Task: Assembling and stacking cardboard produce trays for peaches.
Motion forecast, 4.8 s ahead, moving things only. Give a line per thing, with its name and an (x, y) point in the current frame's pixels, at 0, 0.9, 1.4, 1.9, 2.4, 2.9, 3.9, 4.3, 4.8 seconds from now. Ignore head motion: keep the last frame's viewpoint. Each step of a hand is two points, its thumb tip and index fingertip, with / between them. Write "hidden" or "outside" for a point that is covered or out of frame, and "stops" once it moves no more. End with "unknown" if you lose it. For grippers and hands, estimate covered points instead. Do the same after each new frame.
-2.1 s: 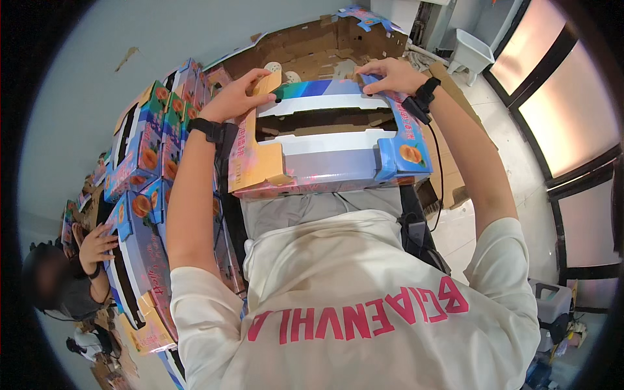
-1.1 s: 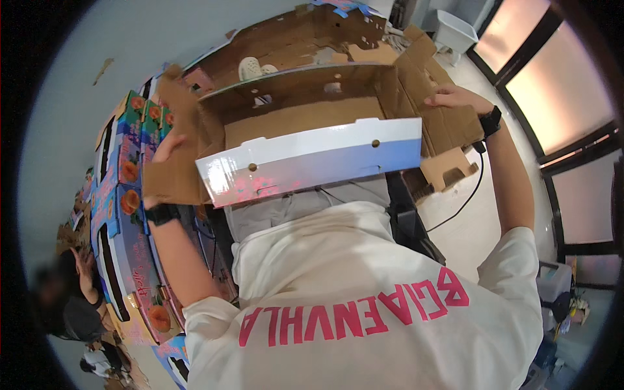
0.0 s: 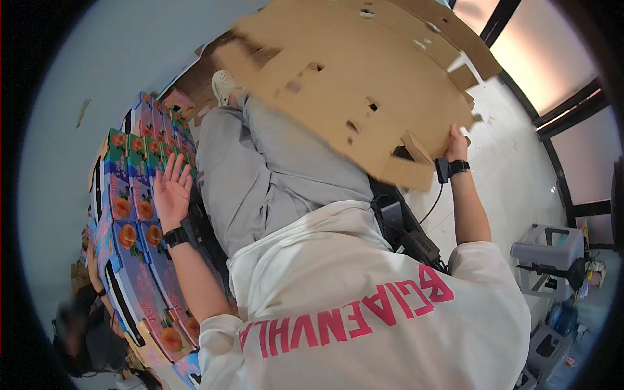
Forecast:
peach-printed cardboard tray: (366, 78) (396, 96) (393, 89) (392, 91) (398, 92) (406, 88) (397, 97) (379, 98) (335, 124)
left hand: (156, 173)/(172, 154) (175, 179)/(182, 169) (178, 183)/(184, 174) (177, 185)/(183, 176) (178, 189)/(184, 180) (178, 191)/(183, 182) (178, 190)/(183, 181) (187, 184)/(194, 179) (153, 305)/(126, 306)
right hand: (452, 124)/(448, 122) (440, 149)/(443, 150) (436, 136)/(442, 139) (424, 151)/(443, 144) (424, 139)/(440, 131) (433, 139)/(444, 123) (414, 168)/(425, 151) (416, 158)/(425, 151) (403, 118)/(402, 113)

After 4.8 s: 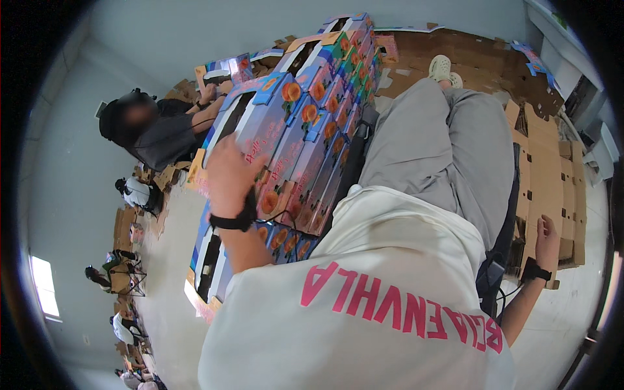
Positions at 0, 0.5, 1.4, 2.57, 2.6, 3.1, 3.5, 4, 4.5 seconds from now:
peach-printed cardboard tray: (244, 141) (249, 122) (465, 115) (469, 118) (469, 117) (468, 119) (467, 121) (466, 131) (465, 127)
left hand: (263, 154)/(237, 132) (237, 175)/(220, 143) (433, 134)/(441, 104) (431, 133)/(440, 123) (431, 134)/(440, 123) (424, 146)/(425, 133) (419, 146)/(418, 130) (437, 80)/(442, 58) (433, 56)/(433, 37)
right hand: (542, 221)/(543, 218) (541, 223)/(543, 216) (506, 168)/(508, 136) (503, 167)/(505, 153) (503, 167)/(505, 154) (506, 187)/(503, 168) (512, 183)/(509, 169) (511, 113)/(511, 86) (513, 105)/(513, 87)

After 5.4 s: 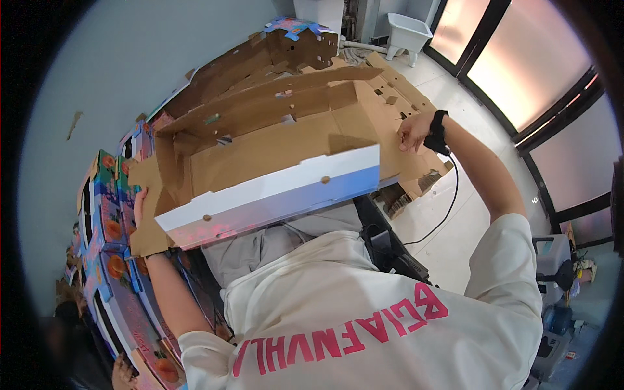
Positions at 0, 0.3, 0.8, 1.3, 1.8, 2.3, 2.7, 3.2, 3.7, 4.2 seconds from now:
peach-printed cardboard tray: (273, 161) (270, 162) (260, 153) (293, 125) (365, 117) (367, 115) (370, 126) stops
left hand: (143, 192)/(156, 186) (149, 192)/(162, 186) (145, 185)/(157, 178) (144, 157)/(157, 145) (187, 166)/(196, 157) (187, 167)/(194, 161) (180, 171)/(185, 163) (176, 171)/(178, 164) stops
right hand: (398, 150)/(406, 148) (387, 160)/(393, 160) (377, 141)/(378, 144) (423, 123)/(414, 120) (417, 162)/(421, 162) (411, 162)/(417, 165) (407, 185)/(417, 173) (397, 190)/(410, 175) (401, 196)/(410, 169) (400, 201)/(408, 172)

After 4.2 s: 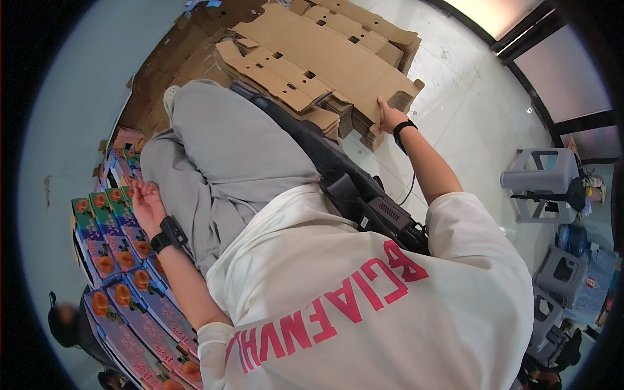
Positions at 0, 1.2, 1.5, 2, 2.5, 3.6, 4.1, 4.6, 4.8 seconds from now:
peach-printed cardboard tray: (322, 58) (327, 62) (328, 62) (336, 63) (336, 61) (330, 64) (319, 55) stops
right hand: (376, 132)/(378, 98) (389, 97)/(410, 79) (387, 93)/(401, 83) (344, 118)/(327, 113) (331, 92)/(325, 87) (310, 132)/(309, 132) (311, 133)/(309, 130) (315, 131)/(311, 129) (315, 127)/(307, 118)

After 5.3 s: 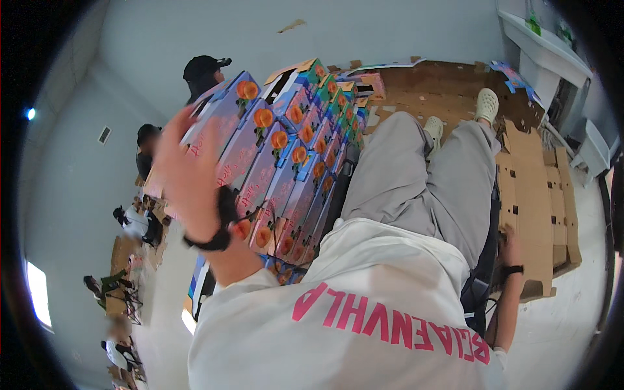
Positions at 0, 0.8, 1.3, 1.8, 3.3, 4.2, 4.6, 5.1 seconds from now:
peach-printed cardboard tray: (210, 132) (201, 130) (239, 48) (443, 149) (442, 153) (437, 165) (453, 181) (456, 181)
left hand: (212, 127)/(193, 116) (179, 156)/(173, 143) (187, 145)/(174, 100) (396, 177)/(414, 149) (394, 101)/(392, 76) (347, 104)/(350, 99) (331, 130)/(339, 134) (333, 133)/(342, 135)
right hand: (501, 236)/(504, 225) (502, 227)/(504, 209) (507, 228)/(509, 213) (500, 198)/(506, 175) (489, 116)/(489, 96) (531, 153)/(530, 152) (549, 229)/(555, 230) (549, 231)/(555, 234)

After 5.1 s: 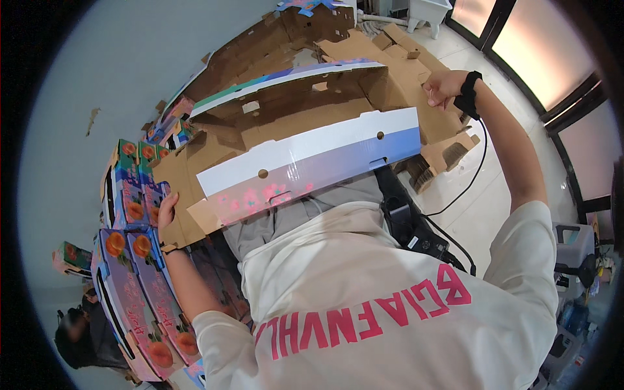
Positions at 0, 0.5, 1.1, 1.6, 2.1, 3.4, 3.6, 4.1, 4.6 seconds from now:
peach-printed cardboard tray: (304, 136) (304, 138) (306, 138) (310, 132) (318, 155) (328, 128) (329, 128) (326, 129) (372, 80)
left hand: (175, 195)/(184, 188) (168, 196)/(177, 189) (150, 207)/(167, 198) (267, 188)/(245, 136) (293, 277)/(287, 254) (261, 104)/(248, 88) (250, 117)/(241, 92) (210, 112)/(204, 116) (209, 115)/(210, 108)
right hand: (428, 103)/(436, 101) (439, 99)/(443, 94) (433, 100)/(442, 96) (431, 93)/(442, 87) (432, 105)/(443, 108) (442, 130)/(451, 129) (427, 143)/(434, 136) (431, 123)/(428, 128) (468, 106)/(459, 103)

